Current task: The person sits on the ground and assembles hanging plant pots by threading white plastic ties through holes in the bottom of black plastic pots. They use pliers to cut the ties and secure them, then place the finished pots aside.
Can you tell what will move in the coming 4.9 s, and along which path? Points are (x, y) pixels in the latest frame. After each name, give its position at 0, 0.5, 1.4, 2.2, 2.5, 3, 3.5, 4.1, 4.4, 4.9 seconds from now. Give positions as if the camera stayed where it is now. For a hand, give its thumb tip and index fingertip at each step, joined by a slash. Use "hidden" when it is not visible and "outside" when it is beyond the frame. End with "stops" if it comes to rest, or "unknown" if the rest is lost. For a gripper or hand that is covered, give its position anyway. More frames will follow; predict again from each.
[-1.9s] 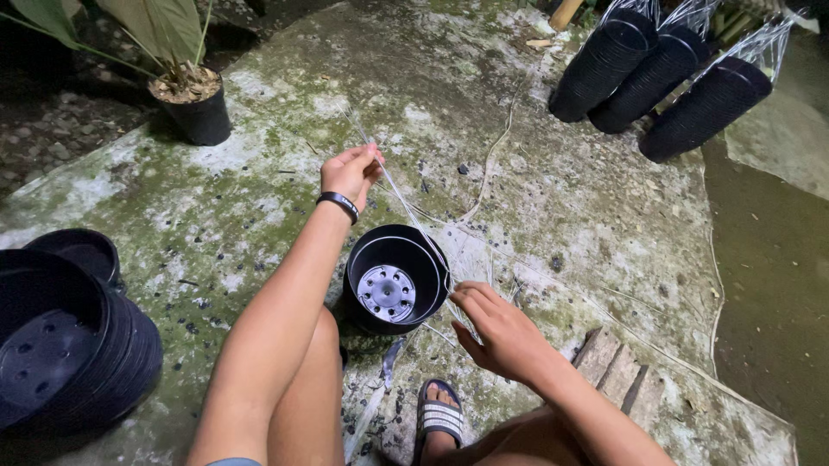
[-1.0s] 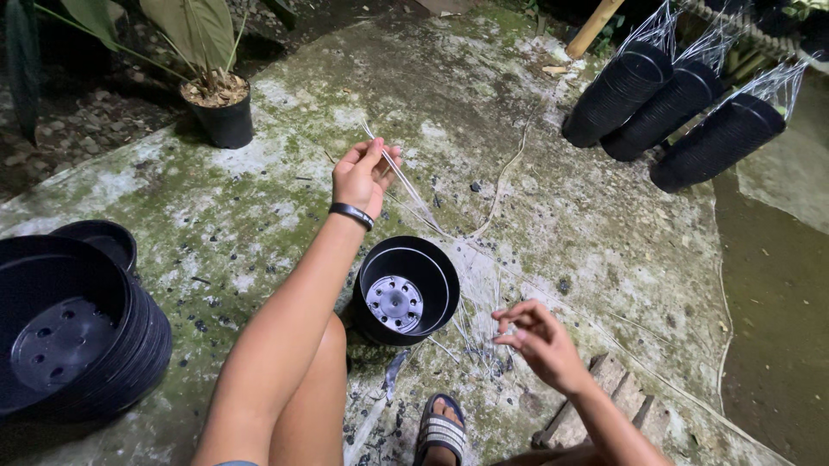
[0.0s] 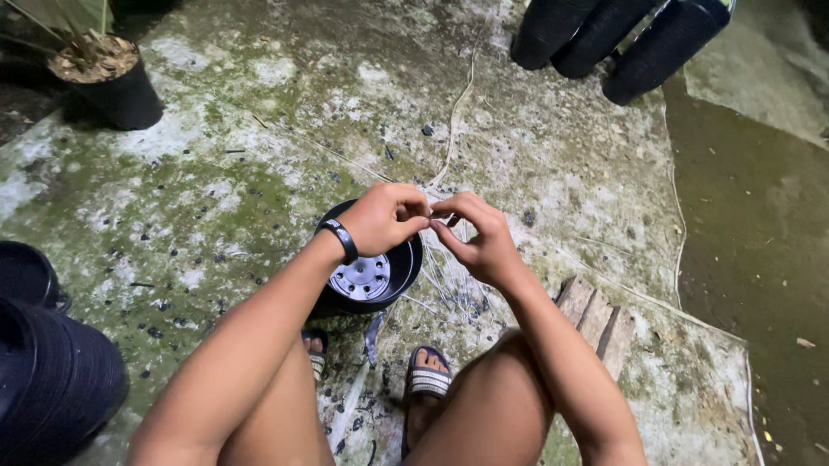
white wire pot hanger: (429, 220) (420, 223) (322, 219) (313, 226) (312, 231) (313, 236) (421, 200) (432, 208) (428, 206) (428, 221)
left hand: (426, 223)/(422, 220) (417, 225)/(414, 222) (418, 222)/(412, 220) (412, 206)/(412, 204) (417, 203)/(412, 201) (416, 198)/(410, 198) (382, 211)/(378, 205) (394, 184)/(396, 166) (402, 166)/(387, 123) (418, 183)/(422, 168)
right hand: (434, 224)/(434, 211) (428, 224)/(429, 223) (428, 225)/(427, 222) (424, 206)/(423, 206) (420, 204)/(425, 211) (419, 197)/(427, 207) (483, 207)/(486, 215) (487, 247)/(494, 260) (475, 249)/(478, 261) (451, 265)/(461, 243)

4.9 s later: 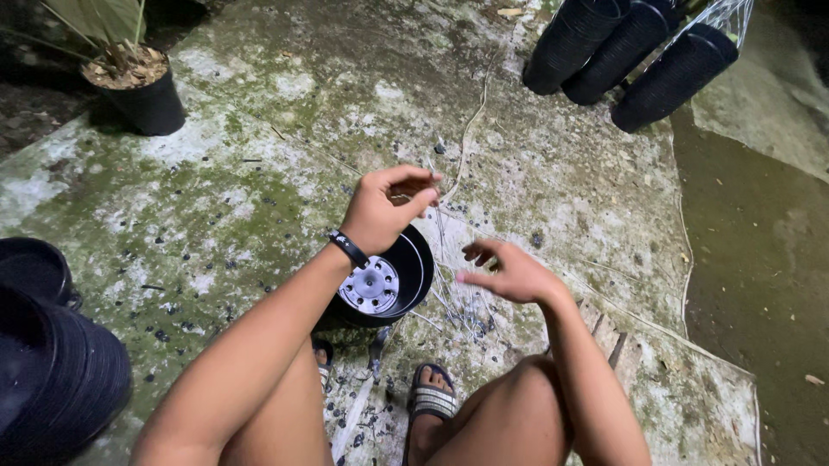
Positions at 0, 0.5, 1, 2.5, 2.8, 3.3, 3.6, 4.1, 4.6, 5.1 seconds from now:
white wire pot hanger: (440, 233) (448, 249) (455, 233) (459, 226) (456, 222) (450, 210) (449, 206) (377, 178) (387, 182) (396, 188)
left hand: (432, 195)/(437, 180) (449, 220)/(452, 207) (448, 220)/(451, 205) (459, 226)/(458, 212) (453, 216)/(453, 202) (444, 203)/(442, 205) (426, 191)/(429, 193) (347, 134)/(354, 144) stops
right hand: (460, 278)/(470, 256) (455, 236)/(449, 227) (464, 234)/(463, 236) (461, 232)/(469, 229) (462, 231)/(469, 229) (463, 232)/(466, 229) (461, 233)/(462, 227) (541, 221)/(552, 208) (532, 221)/(530, 211) (525, 235)/(518, 230)

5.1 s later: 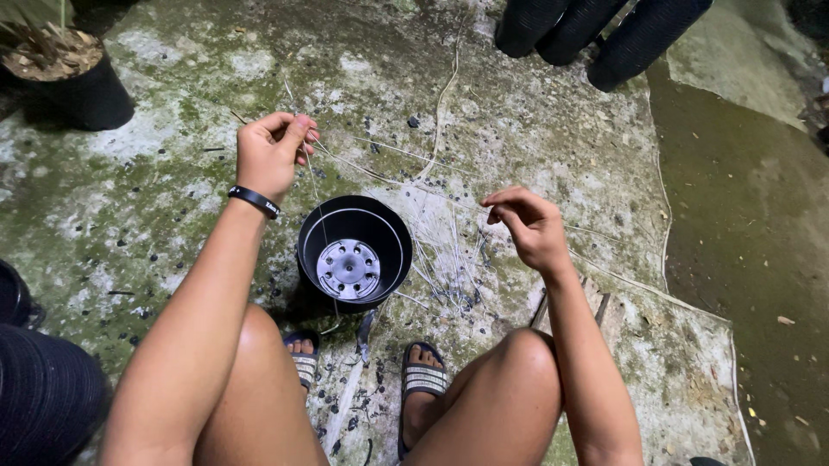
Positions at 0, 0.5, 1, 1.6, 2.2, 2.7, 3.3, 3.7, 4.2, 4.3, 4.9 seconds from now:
white wire pot hanger: (363, 171) (351, 176) (347, 177) (346, 164) (341, 165) (357, 172) (416, 193) (430, 199) (446, 207) (455, 212) (486, 204)
left hand: (305, 117)/(313, 128) (299, 118)/(308, 129) (295, 119)/(306, 130) (293, 113)/(302, 123) (298, 118)/(306, 128) (322, 121)/(323, 132) (409, 181)/(412, 176) (439, 208)/(436, 180) (415, 213)/(414, 213) (402, 215)/(399, 229) (401, 221)/(375, 240)
right hand: (500, 209)/(492, 204) (500, 213)/(488, 199) (489, 232)/(473, 224) (466, 227)/(466, 228) (444, 260)/(453, 263) (481, 215)/(484, 215) (439, 218)/(437, 187) (434, 202)/(437, 204) (498, 181)/(494, 191) (528, 173)/(519, 186) (593, 177)/(584, 185)

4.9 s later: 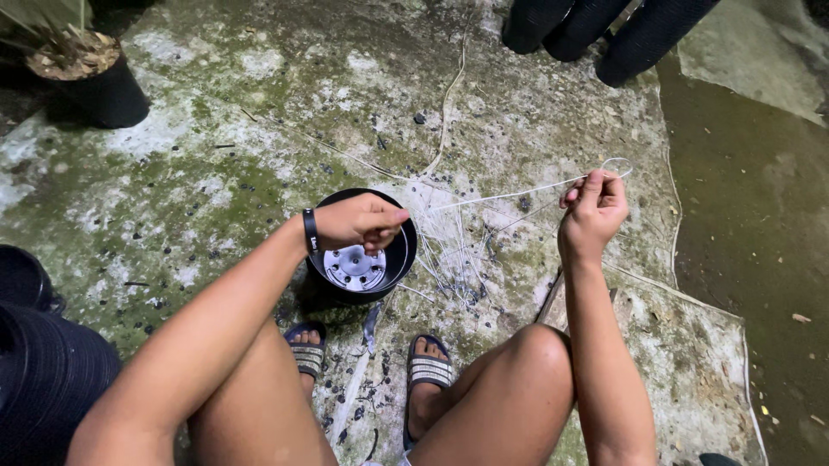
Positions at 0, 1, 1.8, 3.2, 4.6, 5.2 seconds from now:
white wire pot hanger: (490, 198) (523, 190) (671, 141) (635, 193) (411, 124) (380, 119)
black plastic pot: (361, 246) (359, 238) (393, 239) (411, 313) (356, 309) (353, 313)
left hand: (405, 215)/(379, 235) (388, 294)/(382, 286) (336, 306)/(357, 297) (327, 281)/(338, 284) (264, 215)/(273, 222) (263, 217)/(273, 222)
right hand: (598, 171)/(589, 179) (609, 169)/(606, 177) (764, 204)/(720, 208) (689, 176)/(654, 177) (474, 321)/(474, 319) (466, 334)/(467, 333)

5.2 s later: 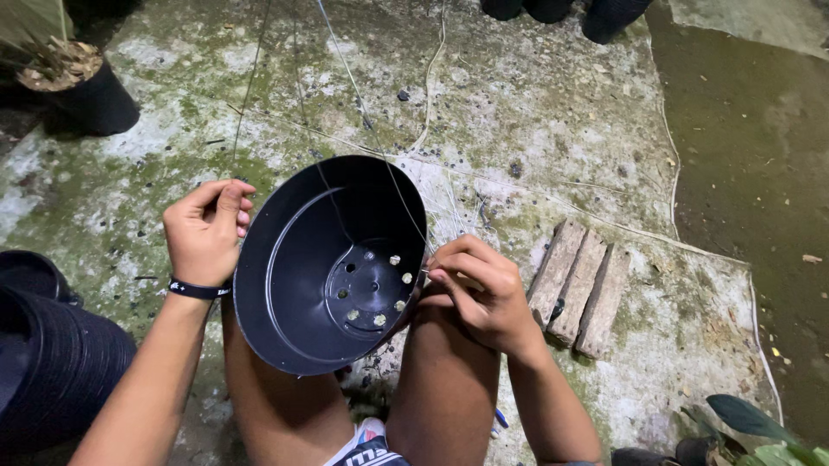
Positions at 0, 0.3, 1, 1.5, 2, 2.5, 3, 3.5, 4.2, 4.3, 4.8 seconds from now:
white wire pot hanger: (330, 71) (326, 68) (455, 119) (472, 105) (460, 93) (409, 78) (323, 123) (349, 115) (356, 118) (359, 116) (352, 120)
black plastic pot: (332, 265) (333, 265) (361, 255) (354, 254) (350, 253) (370, 246) (349, 270) (357, 266) (368, 264) stops
left hand: (238, 184)/(250, 190) (239, 185)/(251, 190) (264, 212)/(272, 213) (267, 216)/(274, 213) (264, 218)/(271, 215) (269, 225)/(282, 217) (309, 244)/(307, 237) (328, 234)/(326, 229) (338, 233)/(329, 228) (337, 230)/(327, 227) (343, 236)/(331, 230)
right hand: (436, 273)/(437, 272) (434, 271)/(436, 269) (438, 251)/(450, 231) (427, 224)/(446, 223) (428, 214)/(438, 217) (280, 330)/(306, 268) (391, 261)/(389, 241) (408, 255)/(409, 236) stops

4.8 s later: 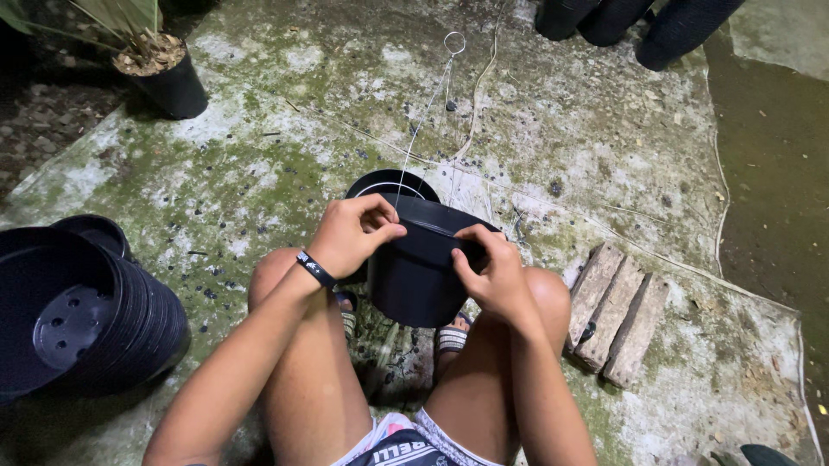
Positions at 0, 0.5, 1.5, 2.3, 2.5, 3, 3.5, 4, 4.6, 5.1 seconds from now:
white wire pot hanger: (422, 123) (419, 122) (394, 129) (416, 125) (423, 111) (422, 122) (437, 121) (447, 124) (439, 114) (441, 114)
black plastic pot: (424, 261) (425, 267) (425, 275) (430, 262) (431, 245) (428, 251) (427, 254) (427, 257) (416, 260) (416, 263)
left hand: (402, 230)/(391, 224) (402, 243)/(391, 228) (394, 267)/(382, 254) (414, 261)/(403, 253) (414, 261)/(404, 251) (409, 267)/(405, 255) (421, 262)/(416, 252) (442, 276)/(432, 272) (442, 238)/(433, 239) (444, 236)/(433, 238)
right hand: (455, 253)/(460, 238) (456, 260)/(458, 244) (449, 270)/(452, 256) (433, 274)/(446, 261) (435, 273)/(446, 263) (432, 277)/(444, 266) (438, 274)/(451, 262) (455, 278)/(464, 262) (435, 277)/(443, 265) (431, 277)/(439, 270)

